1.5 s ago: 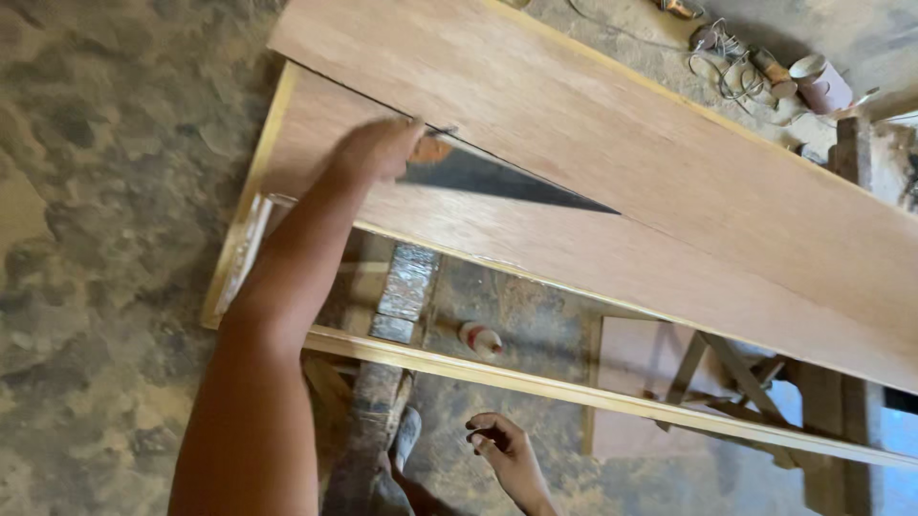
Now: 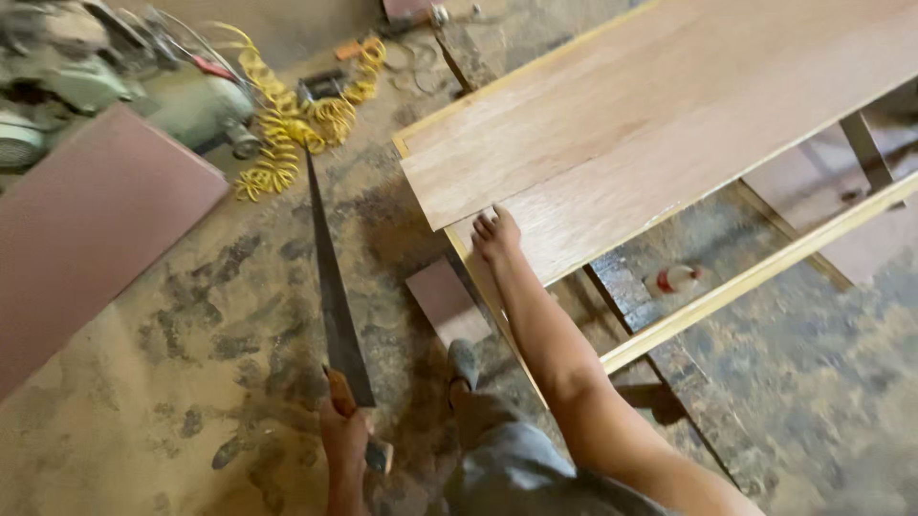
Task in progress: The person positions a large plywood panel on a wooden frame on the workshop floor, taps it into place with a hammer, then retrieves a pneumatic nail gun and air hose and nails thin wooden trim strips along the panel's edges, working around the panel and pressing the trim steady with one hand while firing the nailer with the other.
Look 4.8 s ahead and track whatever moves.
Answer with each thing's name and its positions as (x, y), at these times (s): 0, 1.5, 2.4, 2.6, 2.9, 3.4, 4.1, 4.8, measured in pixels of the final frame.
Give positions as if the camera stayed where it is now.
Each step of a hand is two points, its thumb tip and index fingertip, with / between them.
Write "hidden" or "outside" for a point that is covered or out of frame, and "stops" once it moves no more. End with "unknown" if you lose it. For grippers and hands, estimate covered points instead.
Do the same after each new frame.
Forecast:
hand saw with orange and black handle: (339, 327) (520, 102) stops
long narrow plywood panel: (631, 89) (685, 229) (709, 244) (700, 241) stops
left hand: (364, 417)/(354, 407) (557, 301)/(554, 297) (575, 296)/(581, 296) (567, 289)/(573, 289) (570, 288)/(581, 289) (561, 290)/(574, 292) (577, 272)/(586, 276) (586, 275)/(592, 278)
right hand: (495, 193)/(487, 205) (532, 407)/(540, 410) (542, 387)/(549, 395) (531, 382)/(539, 391) (534, 391)/(545, 402) (523, 391)/(536, 402) (535, 373)/(550, 390) (548, 376)/(559, 384)

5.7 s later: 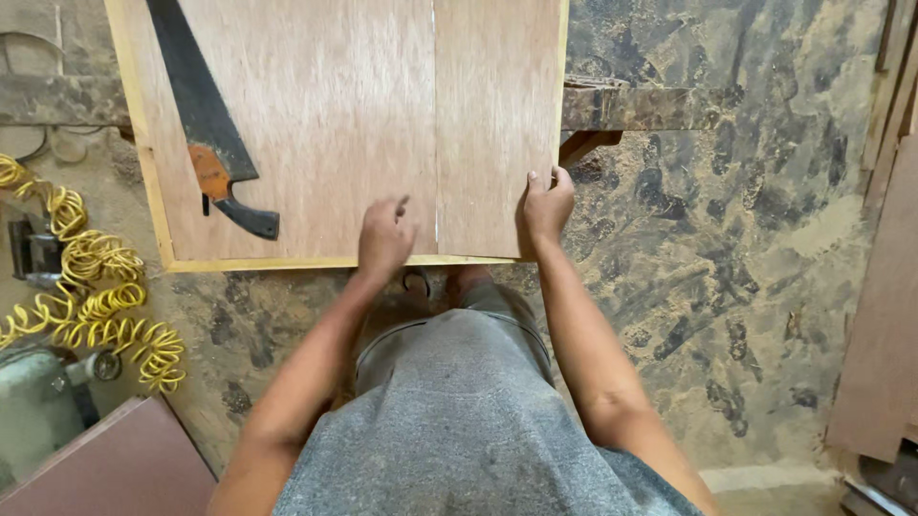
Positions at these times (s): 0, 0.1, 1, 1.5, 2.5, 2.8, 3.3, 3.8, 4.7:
long narrow plywood panel: (496, 107) (500, 112) (480, 135) outside stops
left hand: (415, 222)/(404, 195) (431, 249)/(414, 209) (435, 261)/(415, 209) (425, 266)/(413, 216) (430, 274)/(425, 221) (429, 270)/(424, 218) (509, 160)/(494, 104) (506, 134)/(478, 75) (441, 109)/(413, 48)
right hand: (534, 167)/(542, 162) (537, 168)/(547, 162) (515, 238)/(519, 220) (518, 246)/(518, 237) (524, 261)/(529, 241) (518, 258)/(524, 240) (517, 262)/(524, 245) (513, 295)/(517, 269) (449, 233)/(457, 216)

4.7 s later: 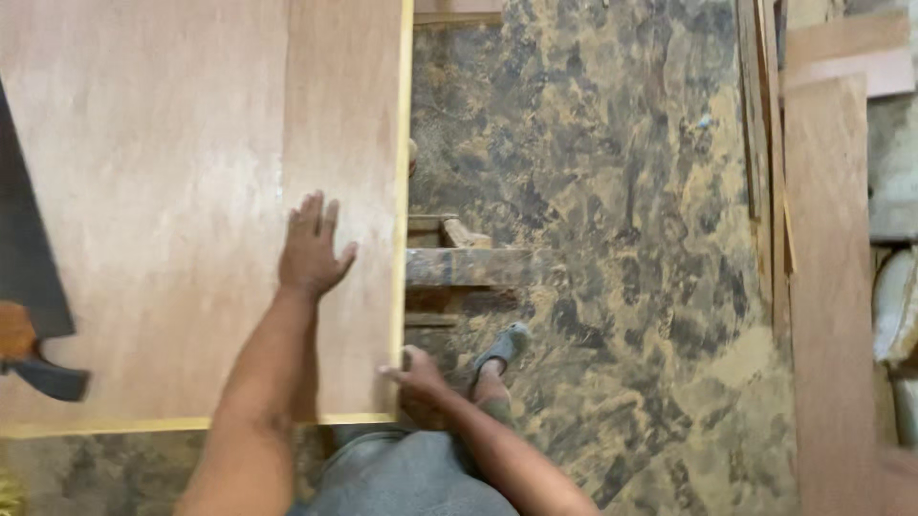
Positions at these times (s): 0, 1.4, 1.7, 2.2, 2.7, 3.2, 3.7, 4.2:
left hand: (363, 241)/(337, 190) (377, 259)/(297, 242) (409, 163)/(327, 126) (442, 199)/(378, 160) (462, 206)/(420, 178) (445, 226)/(392, 200) (429, 142)/(370, 124) outside
right hand: (367, 362)/(381, 343) (559, 154)/(555, 171) (498, 105)/(497, 125) (436, 54)/(437, 89) (447, 56)/(446, 76) (425, 71)/(425, 96) outside/(458, 16) outside/(482, 0)

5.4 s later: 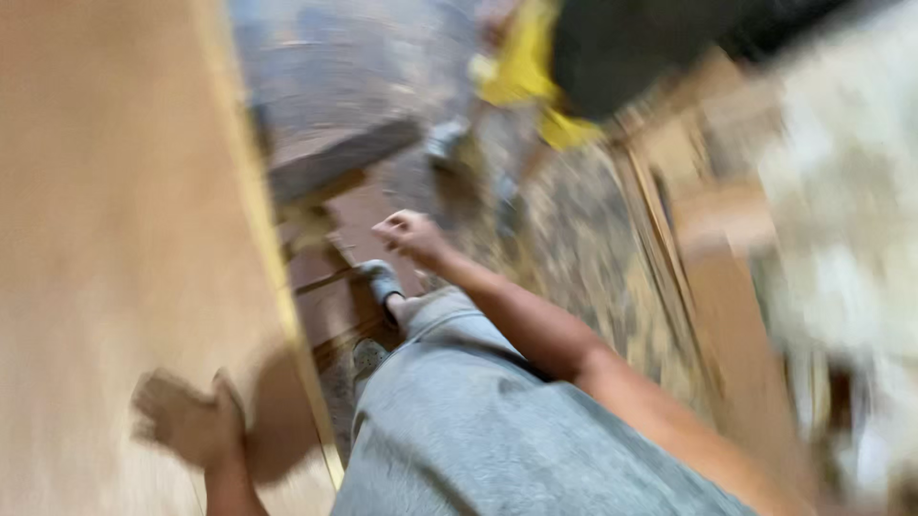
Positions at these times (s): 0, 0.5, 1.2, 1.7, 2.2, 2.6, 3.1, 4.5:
right hand: (375, 224)/(380, 227) (458, 348)/(465, 343) (435, 204)/(434, 193) (341, 119)/(318, 103) (312, 64)/(302, 52) (189, 108)/(220, 110) (230, 135)/(247, 126) (79, 15)/(66, 23)

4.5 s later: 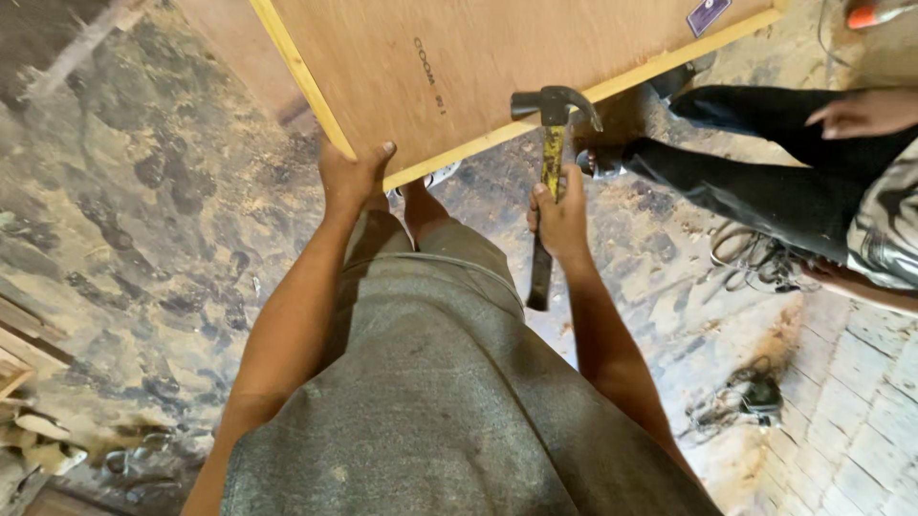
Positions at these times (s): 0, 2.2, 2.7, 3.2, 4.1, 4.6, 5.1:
claw hammer with yellow and black handle: (551, 172) (519, 172) (528, 163) (540, 178) (524, 108) (481, 8) outside
right hand: (539, 186)/(548, 178) (519, 195)/(517, 185) (533, 193)/(526, 193) (543, 196)/(545, 188) (537, 135)/(542, 116) (497, 71)/(495, 74) (491, 22)/(496, 32)

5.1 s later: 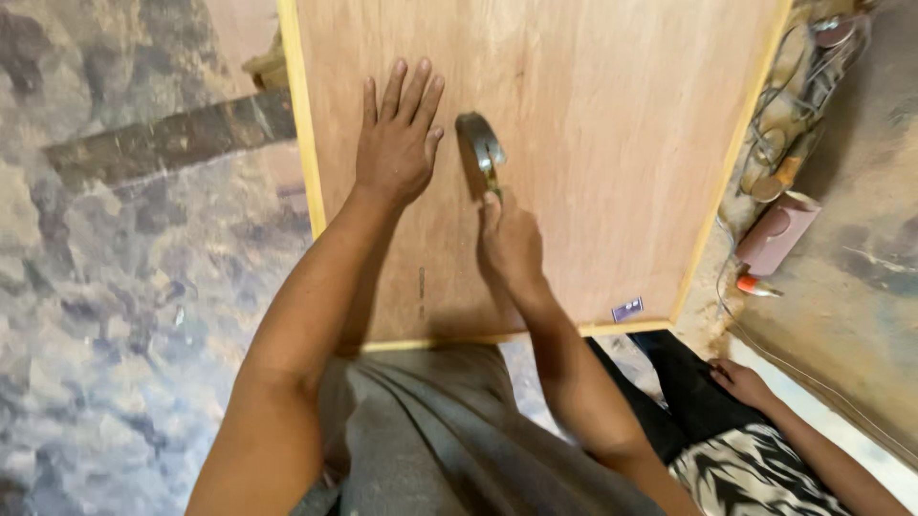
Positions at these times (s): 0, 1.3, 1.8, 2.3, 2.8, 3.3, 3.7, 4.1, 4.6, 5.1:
claw hammer with yellow and black handle: (492, 183) (484, 222) (573, 156) (612, 176) (612, 176) (612, 176) (612, 176) hidden hidden hidden
left hand: (443, 132)/(439, 77) (376, 200)/(353, 174) (400, 175)/(378, 160) (337, 199)/(332, 174) (208, 103)/(205, 82) (74, 86)/(68, 80) outside outside outside outside
right hand: (489, 195)/(490, 199) (488, 220)/(493, 215) (575, 150)/(582, 147) (500, 111)/(524, 97) (387, 95)/(407, 72) outside outside outside outside outside

